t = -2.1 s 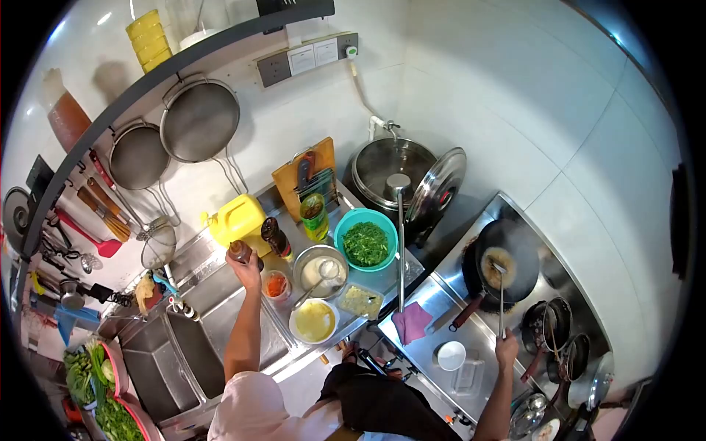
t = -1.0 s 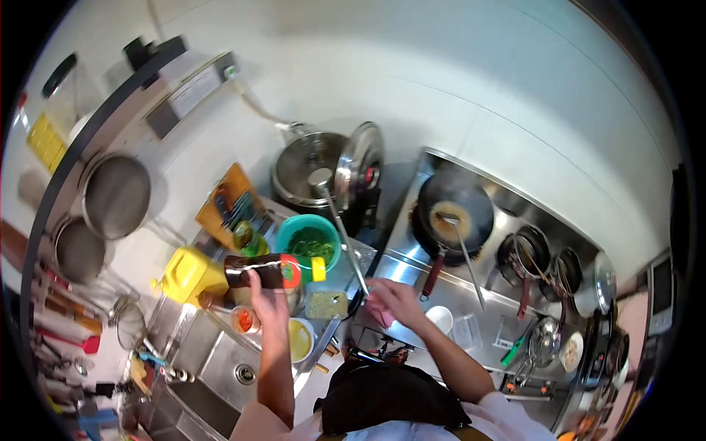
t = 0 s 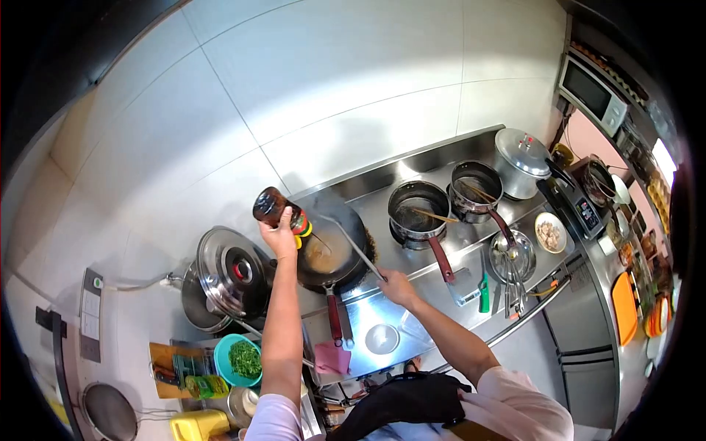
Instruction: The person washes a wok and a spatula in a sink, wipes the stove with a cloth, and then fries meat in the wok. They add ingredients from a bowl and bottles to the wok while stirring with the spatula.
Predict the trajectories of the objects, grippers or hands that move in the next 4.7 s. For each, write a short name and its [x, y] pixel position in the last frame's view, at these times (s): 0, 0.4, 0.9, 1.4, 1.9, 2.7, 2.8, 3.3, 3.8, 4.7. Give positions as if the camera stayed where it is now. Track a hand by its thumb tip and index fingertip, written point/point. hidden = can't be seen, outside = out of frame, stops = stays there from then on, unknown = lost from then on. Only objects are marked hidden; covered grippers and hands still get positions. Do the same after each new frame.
long metal spatula: [360, 252] [350, 264] [352, 270] [352, 270] [352, 270] [352, 270] [352, 270] [352, 270] [355, 263] [347, 261]
dark sauce bottle with red label: [282, 216] [254, 265] [208, 406] [210, 420] stops
green bottle with yellow label: [206, 386] [206, 386] [206, 386] [206, 386] [201, 384] [275, 334] [282, 319] [305, 293] [268, 248] [251, 247]
left hand: [288, 207]/[274, 203] [240, 260]/[236, 256] [208, 402]/[198, 405] [210, 415]/[202, 422] [207, 383]/[195, 390] [251, 334]/[261, 324] [259, 317]/[269, 308] [284, 287]/[291, 282] [271, 243]/[259, 239] [244, 243]/[234, 241]
right hand: [380, 280]/[378, 269] [362, 287]/[362, 279] [287, 362]/[288, 362] [329, 350]/[330, 342] [328, 356]/[327, 345] [301, 323]/[299, 309] [320, 304]/[317, 295] [345, 275]/[344, 265] [370, 289]/[369, 276] [363, 284]/[364, 271]

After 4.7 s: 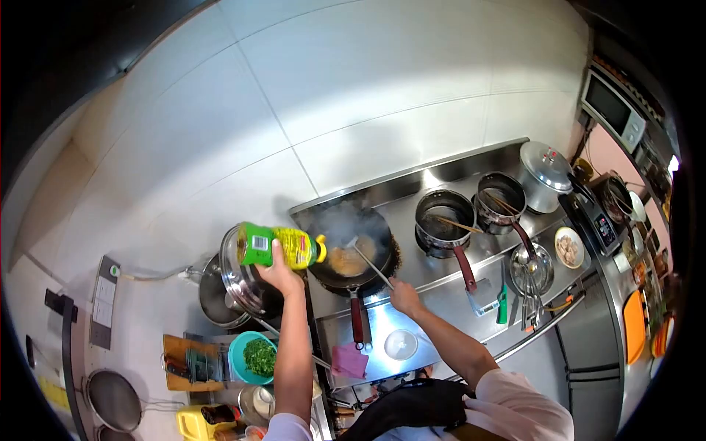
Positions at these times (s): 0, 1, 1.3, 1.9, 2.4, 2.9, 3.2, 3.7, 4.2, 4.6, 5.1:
long metal spatula: [373, 266] [367, 270] [374, 257] [514, 282] [639, 302] [656, 260] [649, 249] [650, 249] [655, 260] [660, 271] [614, 252]
green bottle with yellow label: [280, 246] [216, 392] [217, 391] hidden hidden hidden hidden hidden hidden hidden [217, 393]
left hand: [275, 241]/[264, 238] [216, 386]/[202, 391] [221, 388]/[207, 394] [314, 386]/[290, 383] [577, 318]/[578, 302] [620, 277]/[621, 270] [627, 263]/[628, 257] [627, 263]/[628, 256] [622, 278]/[623, 269] [595, 317]/[596, 306] [547, 361]/[544, 348]
right hand: [388, 288]/[390, 276] [392, 298]/[388, 288] [394, 307]/[396, 290] [535, 316]/[523, 310] [633, 331]/[634, 321] [655, 275]/[654, 272] [649, 261]/[648, 262] [651, 261]/[649, 261] [655, 272]/[654, 269] [662, 289]/[659, 284] [632, 286]/[625, 275]

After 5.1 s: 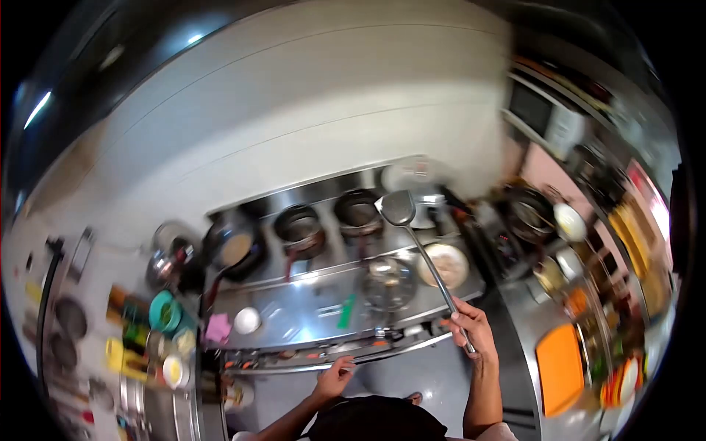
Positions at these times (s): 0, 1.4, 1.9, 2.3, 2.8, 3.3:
long metal spatula: [430, 265] [241, 250] [241, 256] [237, 250] [245, 257] [246, 259]
left hand: [350, 371]/[349, 357] [228, 375]/[225, 372] [238, 380]/[235, 376] [232, 364]/[231, 360] [223, 335]/[223, 331] [239, 332]/[240, 330]
right hand: [455, 312]/[449, 296] [240, 260]/[240, 253] [248, 261]/[247, 256] [247, 262]/[243, 251] [248, 268]/[248, 257] [280, 322]/[285, 317]

